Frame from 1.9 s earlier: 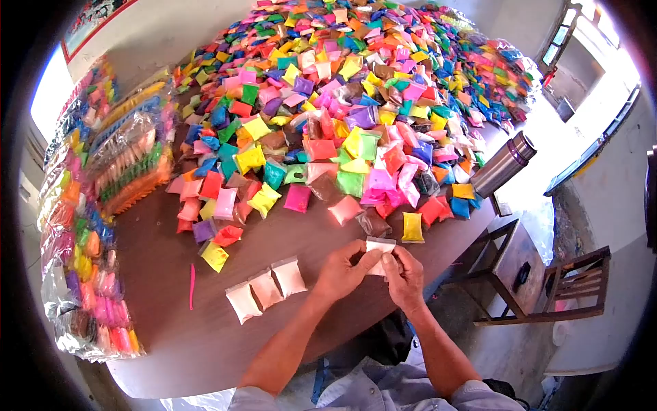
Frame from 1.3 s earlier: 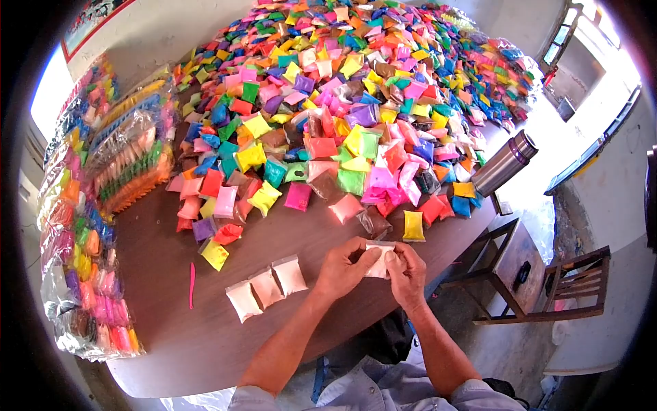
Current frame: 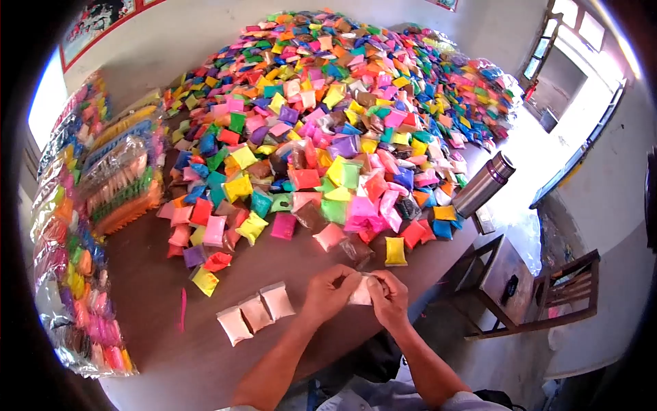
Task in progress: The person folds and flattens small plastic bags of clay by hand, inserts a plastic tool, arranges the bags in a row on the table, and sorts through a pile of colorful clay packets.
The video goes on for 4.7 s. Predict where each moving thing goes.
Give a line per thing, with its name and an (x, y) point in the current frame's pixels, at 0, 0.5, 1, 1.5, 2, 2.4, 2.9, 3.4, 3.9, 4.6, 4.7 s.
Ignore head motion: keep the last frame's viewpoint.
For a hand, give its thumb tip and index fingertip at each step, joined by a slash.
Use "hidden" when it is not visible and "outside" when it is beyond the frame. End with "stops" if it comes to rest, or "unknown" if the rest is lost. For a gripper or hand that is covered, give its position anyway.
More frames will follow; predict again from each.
pale pink clay bag: (361, 289) (362, 289) (362, 285) (361, 279) (363, 274) (364, 269) (361, 268) (363, 274) (365, 282) (363, 290) (363, 291)

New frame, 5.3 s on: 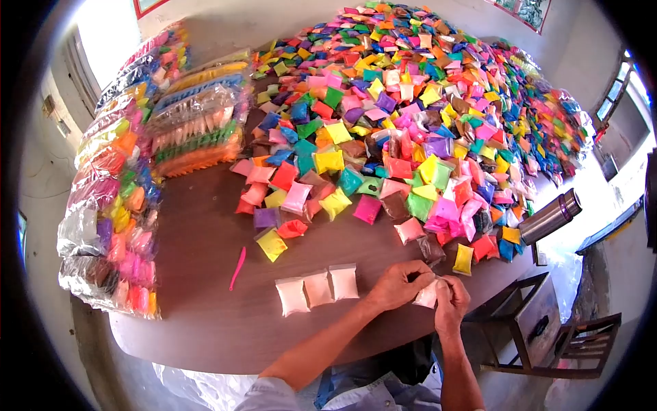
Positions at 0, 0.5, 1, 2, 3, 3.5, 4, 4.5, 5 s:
pale pink clay bag: (428, 292) (431, 289) (430, 291) (431, 289) (434, 283) (432, 280) (433, 277) (425, 291) (427, 287)
left hand: (431, 278)/(430, 278) (429, 277)/(429, 277) (430, 279)/(428, 278) (429, 274)/(428, 274) (432, 273)/(430, 274) (431, 274)/(430, 273) (437, 282)/(433, 280) (426, 298)/(418, 296) (423, 296)/(416, 294)

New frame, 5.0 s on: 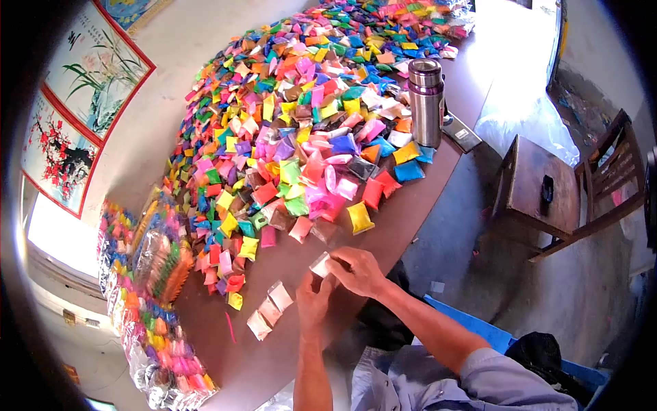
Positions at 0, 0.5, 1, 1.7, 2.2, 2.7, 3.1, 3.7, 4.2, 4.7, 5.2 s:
left hand: (330, 275)/(329, 275) (332, 275)/(331, 275) (330, 275)/(329, 282) (325, 274)/(327, 274) (322, 272)/(325, 271) stops

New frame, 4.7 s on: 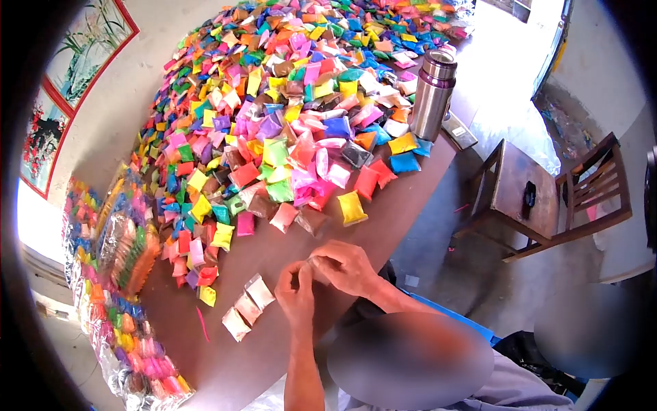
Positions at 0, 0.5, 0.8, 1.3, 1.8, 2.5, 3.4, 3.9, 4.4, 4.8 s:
pale pink clay bag: (317, 270) (317, 272) (316, 268) (318, 268) (321, 269) (315, 271) (309, 268) (309, 265) (308, 261) (308, 259)

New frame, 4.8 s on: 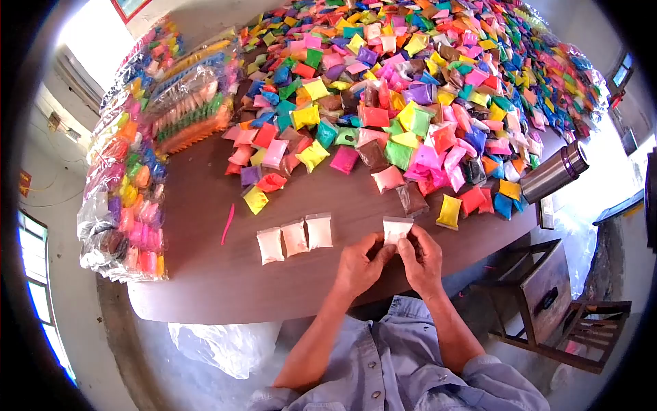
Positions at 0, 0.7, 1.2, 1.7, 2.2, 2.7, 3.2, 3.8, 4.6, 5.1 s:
pale pink clay bag: (396, 232) (398, 232) (397, 239) (394, 244) (394, 248) (393, 251) (393, 250) (394, 251) (395, 247) (393, 242)

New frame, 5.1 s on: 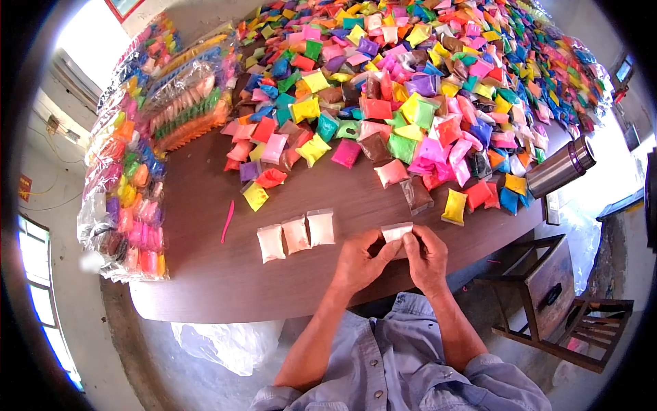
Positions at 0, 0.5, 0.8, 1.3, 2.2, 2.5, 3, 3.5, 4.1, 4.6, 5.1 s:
pale pink clay bag: (397, 238) (399, 236) (397, 236) (399, 235) (411, 230) (401, 231) (400, 238) (396, 249) (391, 252) (392, 246) (394, 244)
left hand: (394, 241)/(383, 248) (398, 242)/(389, 246) (395, 243)/(386, 245) (399, 246)/(390, 243) (399, 250)/(389, 237) (395, 244)/(388, 237) (393, 241)/(386, 238) (388, 244)/(386, 243) (283, 250)/(278, 246) (223, 226)/(219, 224) (217, 237)/(215, 238)
right hand: (406, 236)/(406, 231) (408, 236)/(408, 231) (406, 235)/(406, 231) (409, 234)/(408, 229) (416, 235)/(413, 230) (410, 232)/(407, 227) (406, 236)/(406, 231) (411, 236)/(409, 238) (403, 241)/(402, 240) (404, 250)/(407, 243) (397, 267)/(402, 251)

